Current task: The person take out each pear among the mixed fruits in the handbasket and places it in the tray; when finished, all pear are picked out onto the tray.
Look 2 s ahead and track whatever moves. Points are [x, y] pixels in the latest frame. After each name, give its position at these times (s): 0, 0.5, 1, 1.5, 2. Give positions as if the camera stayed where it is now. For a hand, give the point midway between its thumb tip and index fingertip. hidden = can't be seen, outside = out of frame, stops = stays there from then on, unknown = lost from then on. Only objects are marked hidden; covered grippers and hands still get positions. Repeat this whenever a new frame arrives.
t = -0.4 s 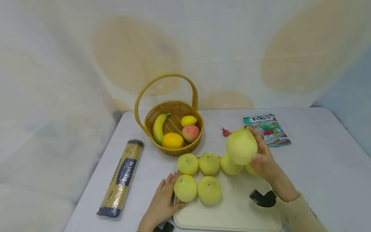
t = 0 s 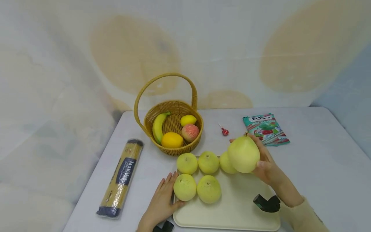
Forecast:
pale yellow-green pear: [243, 155] [243, 167] [242, 178] [238, 182] [235, 186]
right hand: [250, 147] [248, 159] [243, 171] [238, 178] [235, 182]

